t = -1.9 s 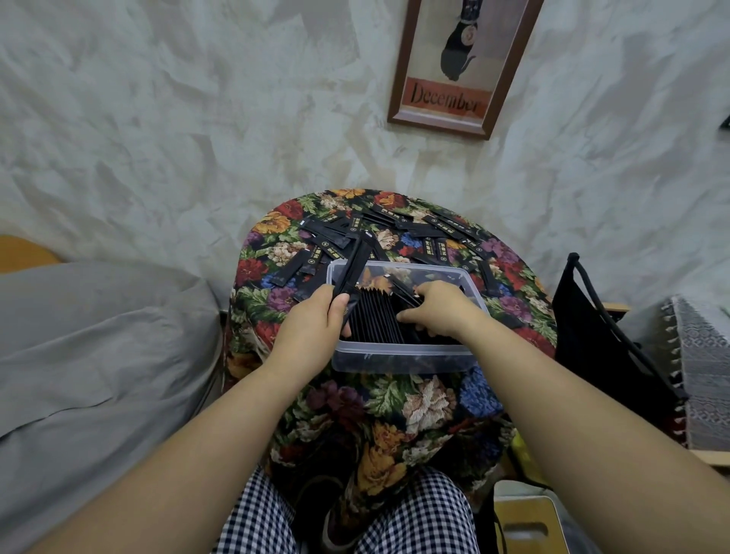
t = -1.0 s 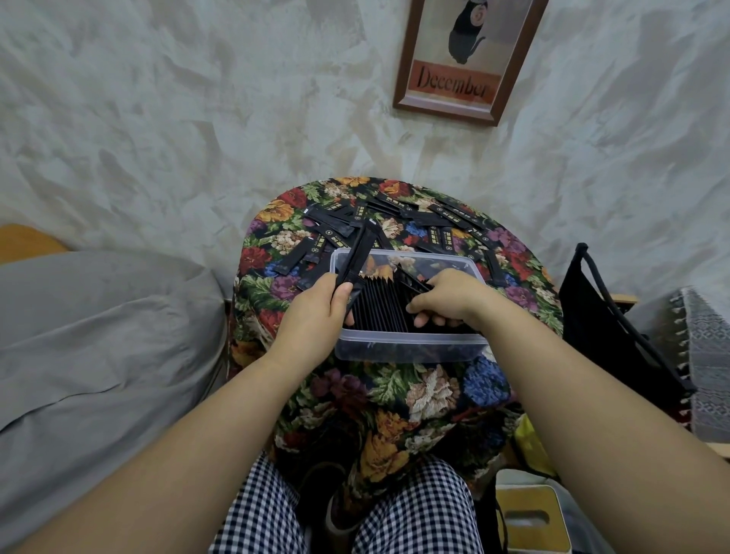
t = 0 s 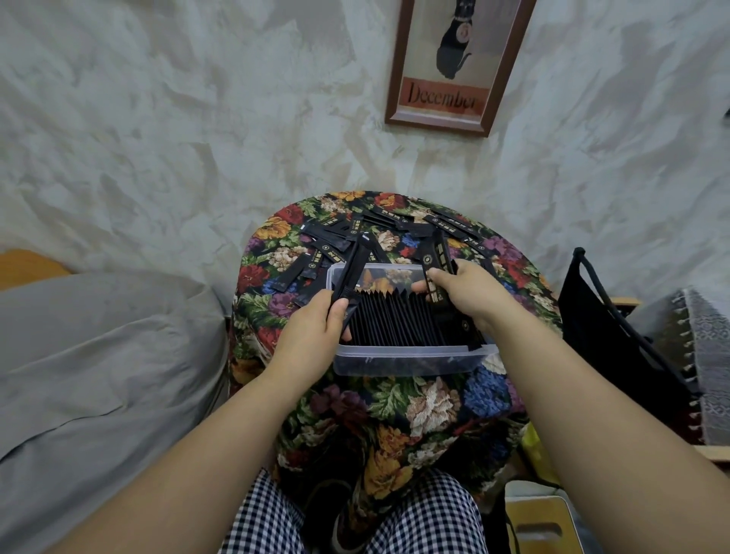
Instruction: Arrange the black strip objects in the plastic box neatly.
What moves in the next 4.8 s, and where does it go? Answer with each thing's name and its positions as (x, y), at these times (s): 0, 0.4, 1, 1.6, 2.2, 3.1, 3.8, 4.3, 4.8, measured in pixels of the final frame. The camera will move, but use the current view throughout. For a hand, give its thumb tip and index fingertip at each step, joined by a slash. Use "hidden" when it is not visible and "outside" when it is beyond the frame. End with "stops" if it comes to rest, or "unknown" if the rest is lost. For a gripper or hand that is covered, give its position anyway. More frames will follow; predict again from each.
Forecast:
black strip packets: (349, 278) (351, 276) (350, 279) (350, 280) (350, 280) (350, 279) (350, 280) (355, 275) (409, 281)
black strip packets with gold lettering: (440, 282) (429, 278) (414, 286) (410, 296) (410, 300) (432, 289) (417, 288) (410, 283) (433, 293)
left hand: (343, 296)/(337, 318) (344, 297)/(336, 319) (344, 297)/(337, 318) (345, 297)/(337, 318) (345, 297)/(340, 314) (345, 298)/(338, 317) (344, 299)/(339, 317) (349, 289)/(347, 304) (399, 281)/(391, 291)
right hand: (424, 262)/(432, 269) (414, 279)/(433, 265) (408, 309)/(419, 286) (407, 320)/(416, 317) (403, 327)/(415, 322) (420, 283)/(425, 289) (410, 308)/(416, 305) (409, 306)/(417, 314) (416, 313)/(421, 318)

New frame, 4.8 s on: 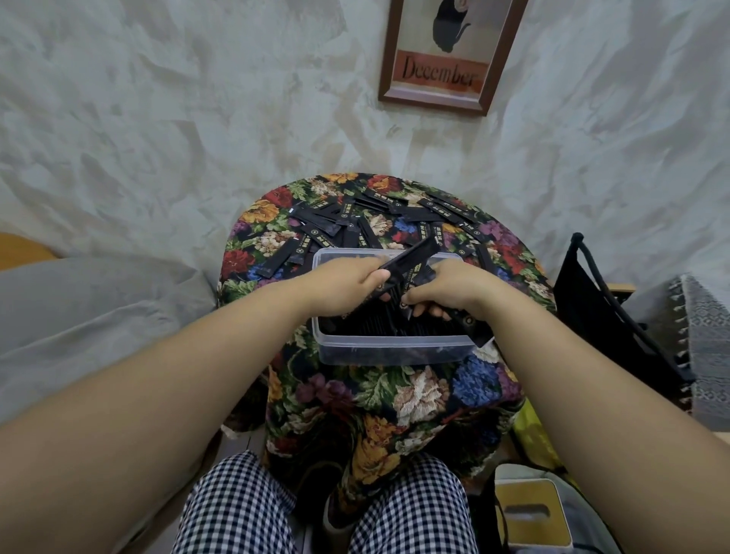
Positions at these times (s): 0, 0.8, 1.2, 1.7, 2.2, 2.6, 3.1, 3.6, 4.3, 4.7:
black strip packets: (397, 267) (387, 270) (385, 269) (382, 269) (385, 268) (382, 265) (378, 253) (375, 247) (390, 266) (391, 273)
black strip packets with gold lettering: (422, 280) (415, 282) (412, 293) (417, 291) (423, 288) (450, 303) (405, 252) (392, 260) (437, 267) (443, 288)
left hand: (387, 268)/(379, 278) (379, 269)/(371, 271) (375, 268)/(367, 272) (376, 267)/(371, 276) (378, 266)/(373, 272) (374, 264)/(371, 278) (369, 255)/(363, 274) (366, 248)/(359, 268) (378, 270)/(384, 265) (377, 275)/(377, 274)
right hand: (404, 301)/(409, 306) (396, 301)/(402, 283) (382, 309)/(395, 307) (385, 309)/(405, 304) (389, 293)/(408, 300) (434, 288)/(432, 284) (407, 259)/(393, 257) (392, 266)/(376, 260) (430, 245)/(414, 246) (437, 270)/(429, 280)

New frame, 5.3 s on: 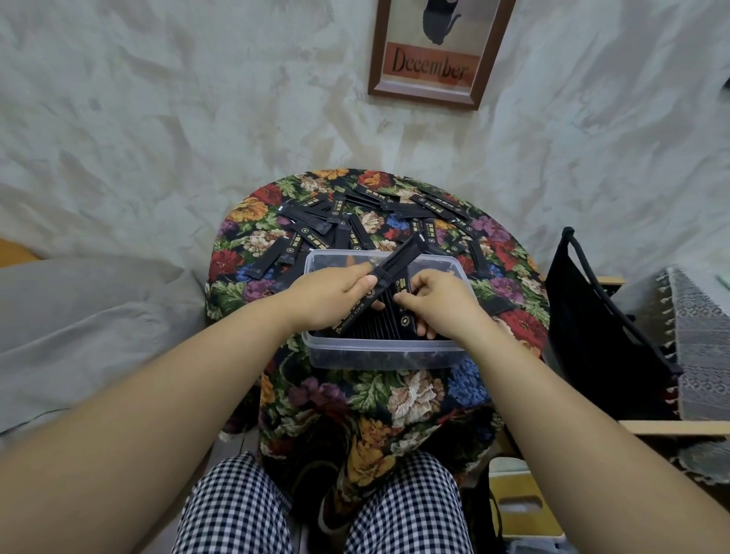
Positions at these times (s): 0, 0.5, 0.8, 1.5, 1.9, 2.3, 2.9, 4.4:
black strip packets: (386, 274) (382, 271) (383, 268) (381, 267) (379, 267) (379, 265) (377, 264) (376, 258)
black strip packets with gold lettering: (404, 300) (395, 298) (398, 296) (389, 305) (383, 304) (383, 306) (383, 312) hidden
left hand: (372, 275)/(375, 262) (370, 272)/(373, 258) (370, 269)/(377, 261) (368, 269)/(372, 269) (366, 268)/(367, 274) (365, 270)/(363, 277) (365, 267)/(359, 278) (366, 257)/(362, 260)
right hand: (395, 293)/(407, 297) (386, 295)/(399, 292) (395, 292)/(404, 290) (382, 325)/(394, 292) (381, 324)/(391, 286) (381, 327)/(378, 267) (372, 326)/(372, 291) (399, 330)/(385, 316)

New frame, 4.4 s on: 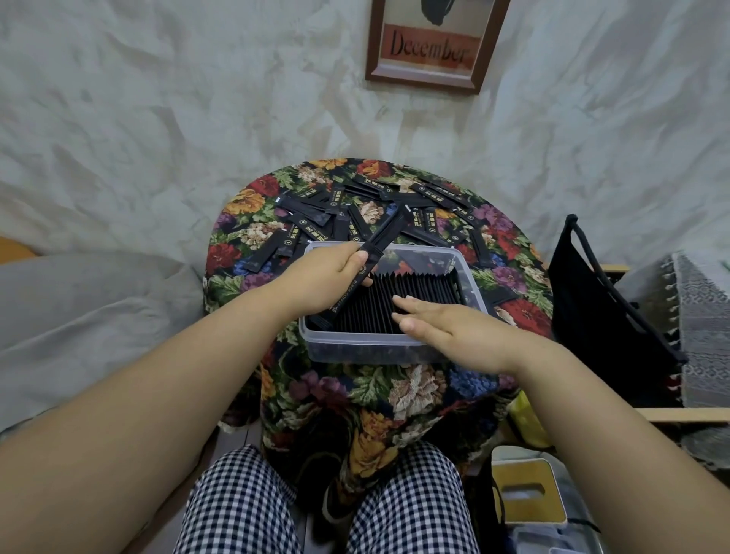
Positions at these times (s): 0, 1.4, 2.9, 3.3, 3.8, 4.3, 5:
black strip packets: (375, 249) (396, 256) (434, 238) (420, 251) (407, 270) stops
single black strip packet: hidden hidden (445, 232) (482, 259) (472, 268) (469, 255) (462, 300)
left hand: (364, 248)/(361, 251) (383, 262)/(380, 268) (438, 252)/(437, 258) (410, 263)/(410, 275) (391, 280)/(387, 282) (390, 282)/(382, 291) (390, 282)/(381, 294)
right hand: (399, 323)/(385, 308) (460, 267)/(437, 266) (452, 254)/(449, 247) (491, 241)/(497, 241) (478, 249)/(474, 226) (474, 235)/(469, 207) (459, 277)/(453, 258)

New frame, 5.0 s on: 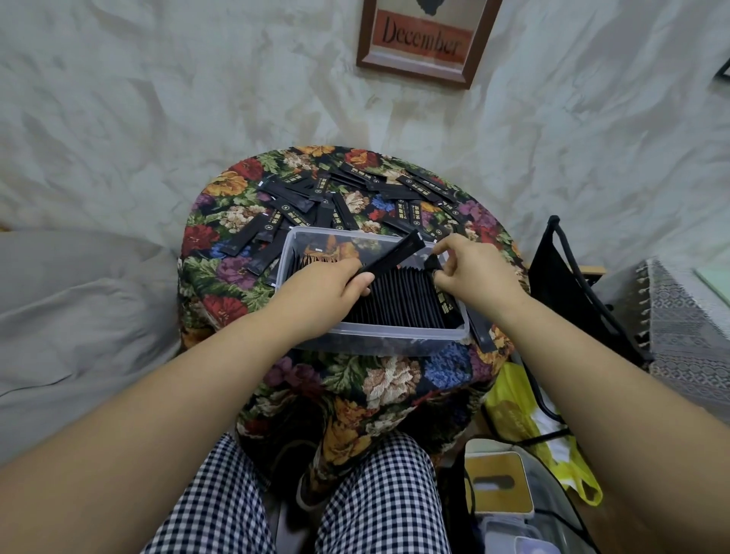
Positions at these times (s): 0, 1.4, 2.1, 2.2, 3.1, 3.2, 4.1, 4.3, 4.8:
black strip packets: (388, 260) (386, 253) (424, 252) (424, 252) (420, 256) (418, 253) (412, 240) (405, 231) (399, 241)
single black strip packet: (441, 292) (420, 288) hidden hidden hidden hidden hidden hidden hidden
left hand: (369, 269)/(360, 282) (369, 262)/(367, 270) (406, 264)/(399, 272) (406, 262)/(401, 270) (404, 265)/(411, 273) (403, 264)/(413, 271) (399, 249)/(402, 254) (395, 239)/(391, 238) (379, 251)/(378, 261)
right hand: (439, 269)/(434, 250) (415, 293)/(411, 255) (415, 307)/(411, 280) (415, 310)/(412, 285) (435, 271)/(426, 263) (430, 274)/(415, 267) (414, 273)/(403, 266) (412, 286)/(403, 268) (421, 298)/(416, 255)

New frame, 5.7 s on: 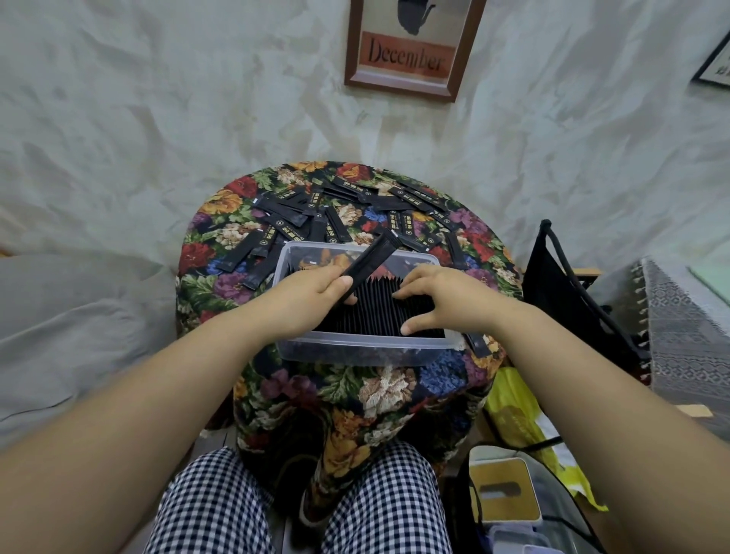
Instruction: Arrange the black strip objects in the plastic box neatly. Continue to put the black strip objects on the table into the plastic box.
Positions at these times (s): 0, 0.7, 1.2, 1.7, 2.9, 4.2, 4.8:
clear plastic box: (367, 304) (364, 304) (362, 304) (361, 304) (366, 307) (318, 307) (319, 306)
black strip packets: (365, 264) (275, 230) (263, 242) (327, 255) hidden hidden hidden
bunch of black strip packets: hidden hidden hidden hidden hidden (305, 214) (330, 205)
left hand: (350, 273)/(354, 261) (262, 245)/(287, 264) (251, 260)/(277, 272) (266, 271)/(270, 288) (292, 281)/(282, 296) (257, 282)/(238, 299) (253, 279)/(235, 298)
right hand: (396, 328)/(388, 291) (357, 319)/(346, 307) (329, 321)/(323, 296) (325, 254)/(336, 264) (296, 303)/(295, 303) (296, 238)/(332, 227) (315, 225)/(333, 213)

